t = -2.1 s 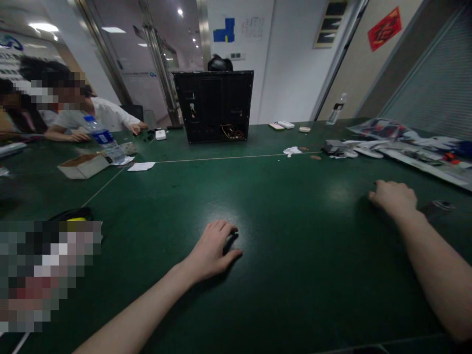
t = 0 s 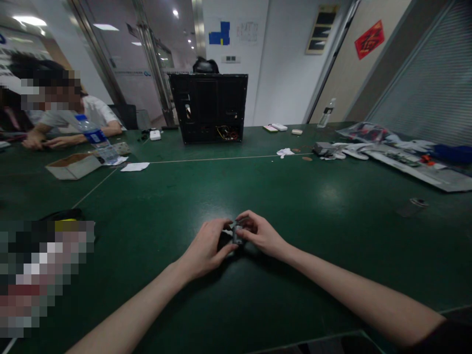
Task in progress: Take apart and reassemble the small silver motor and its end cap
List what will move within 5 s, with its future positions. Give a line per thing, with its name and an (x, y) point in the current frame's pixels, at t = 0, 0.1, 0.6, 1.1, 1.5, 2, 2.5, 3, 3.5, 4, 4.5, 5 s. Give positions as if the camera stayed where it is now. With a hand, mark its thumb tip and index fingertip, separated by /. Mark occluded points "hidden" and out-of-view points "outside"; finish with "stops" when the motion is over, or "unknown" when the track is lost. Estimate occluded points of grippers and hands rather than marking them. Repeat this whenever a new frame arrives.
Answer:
left hand: (235, 246)/(235, 226) (234, 243)/(235, 227) (233, 244)/(234, 229) (228, 246)/(234, 228) (228, 244)/(233, 230) (228, 243)/(230, 224) (227, 244)/(231, 223) (226, 243)/(232, 222) (224, 243)/(231, 221) (226, 243)/(231, 228) (234, 244)/(233, 227) (232, 235)/(231, 231)
right hand: (236, 233)/(237, 223) (237, 234)/(236, 222) (238, 248)/(231, 220) (241, 247)/(230, 222) (238, 246)/(231, 220) (238, 243)/(231, 220) (238, 244)/(228, 220) (237, 245)/(228, 221) (237, 245)/(228, 220) (238, 246)/(232, 218) (241, 246)/(231, 219) (236, 246)/(231, 223)

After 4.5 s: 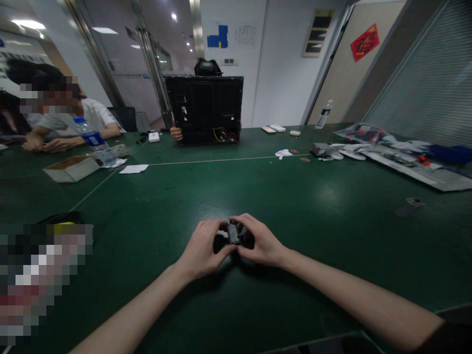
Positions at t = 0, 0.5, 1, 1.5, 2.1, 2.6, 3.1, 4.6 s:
small grey cylindrical motor core: (233, 233) (232, 231) (232, 233) (230, 236) (230, 237) (232, 236) (232, 237) (375, 192)
right hand: (239, 248)/(229, 221) (234, 248)/(229, 225) (235, 250)/(229, 225) (238, 249)/(228, 230) (240, 240)/(230, 233) (242, 232)/(239, 231) (239, 244)/(234, 231) (366, 188)/(383, 183)

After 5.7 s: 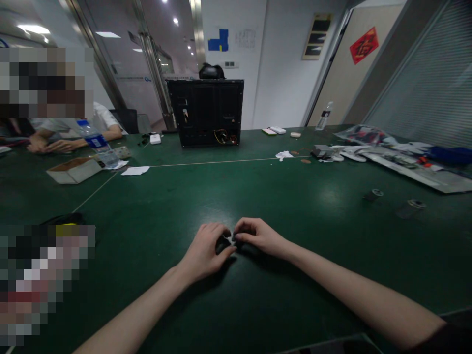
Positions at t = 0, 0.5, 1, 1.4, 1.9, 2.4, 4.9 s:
left hand: (235, 249)/(232, 241) (231, 241)/(232, 240) (230, 239)/(232, 240) (230, 241)/(232, 239) (230, 239)/(232, 239) (231, 239)/(230, 239) (233, 243)/(233, 244)
right hand: (236, 238)/(234, 236) (235, 238)/(235, 237) (234, 237)/(235, 238) (235, 237)/(235, 238) (235, 239)/(232, 233) (237, 236)/(232, 235) (379, 193)/(380, 191)

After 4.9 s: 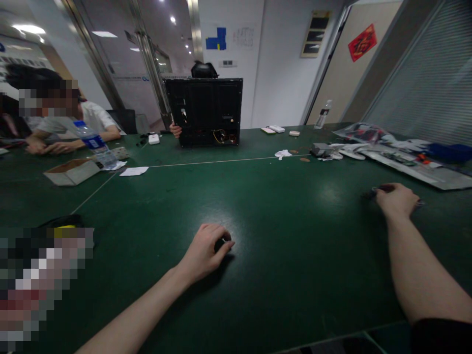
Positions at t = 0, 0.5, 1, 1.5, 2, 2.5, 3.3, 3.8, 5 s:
silver cylindrical motor housing: hidden hidden (401, 175) (241, 225) (234, 242) (230, 235) (229, 236) (229, 237) (227, 232)
left hand: (232, 244)/(232, 244) (232, 244)/(232, 245) (230, 244)/(230, 245) (226, 245)/(229, 236) (222, 246)/(227, 234) (224, 248)/(227, 226) (230, 249)/(226, 226) (229, 244)/(227, 232) (231, 244)/(225, 232)

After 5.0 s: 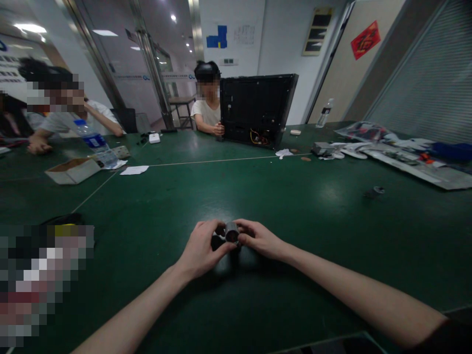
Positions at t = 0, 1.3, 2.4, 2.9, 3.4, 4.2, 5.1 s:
left hand: (234, 244)/(227, 231) (232, 237)/(232, 240) (236, 240)/(233, 244) stops

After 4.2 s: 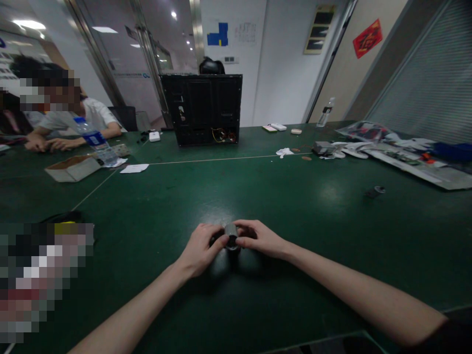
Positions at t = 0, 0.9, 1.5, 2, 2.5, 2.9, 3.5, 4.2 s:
silver cylindrical motor housing: (231, 236) (233, 233) (229, 236) (229, 236) (231, 235) (231, 237) (227, 234) (233, 222)
left hand: (230, 235)/(226, 244) (233, 242)/(229, 243) (231, 240)/(228, 241) (231, 243)/(230, 232) (231, 245)/(234, 235) (235, 249)/(234, 238) (230, 243)/(228, 233) (232, 252)/(228, 223)
right hand: (236, 244)/(228, 234) (237, 239)/(228, 225) (234, 258)/(227, 222) (241, 248)/(226, 231) (236, 242)/(228, 232) (234, 235)/(231, 235) (239, 238)/(235, 237) (233, 230)/(232, 218)

